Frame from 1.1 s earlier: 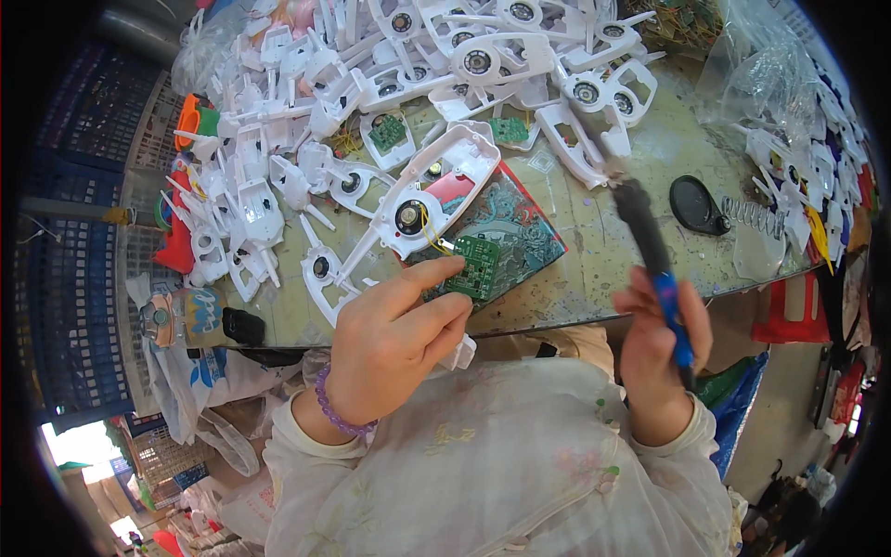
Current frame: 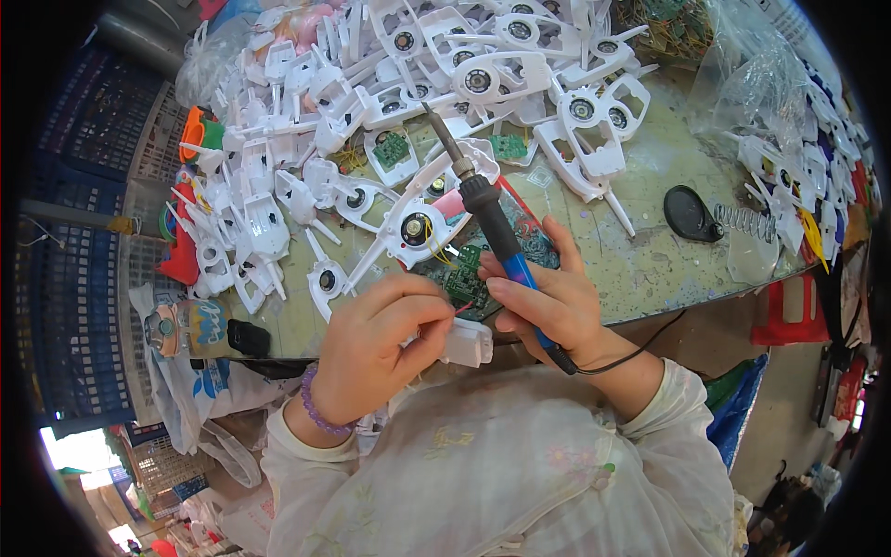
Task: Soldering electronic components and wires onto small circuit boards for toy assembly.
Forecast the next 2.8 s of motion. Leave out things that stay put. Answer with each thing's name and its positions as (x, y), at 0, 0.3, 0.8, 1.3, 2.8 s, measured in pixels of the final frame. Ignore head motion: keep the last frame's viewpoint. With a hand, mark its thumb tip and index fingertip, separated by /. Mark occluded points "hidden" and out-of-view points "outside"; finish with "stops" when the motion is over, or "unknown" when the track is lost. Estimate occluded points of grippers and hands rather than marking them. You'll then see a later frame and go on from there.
blue and black soldering iron: (494, 230) (494, 230) (493, 229) (492, 224) (612, 333)
left hand: (443, 329)/(445, 315) (446, 316)/(451, 298) (456, 312)/(457, 298) (460, 311)/(463, 295) unknown
right hand: (489, 321)/(488, 289) (488, 318)/(489, 284) (483, 311)/(484, 279) (480, 311)/(482, 270) (698, 351)/(664, 344)

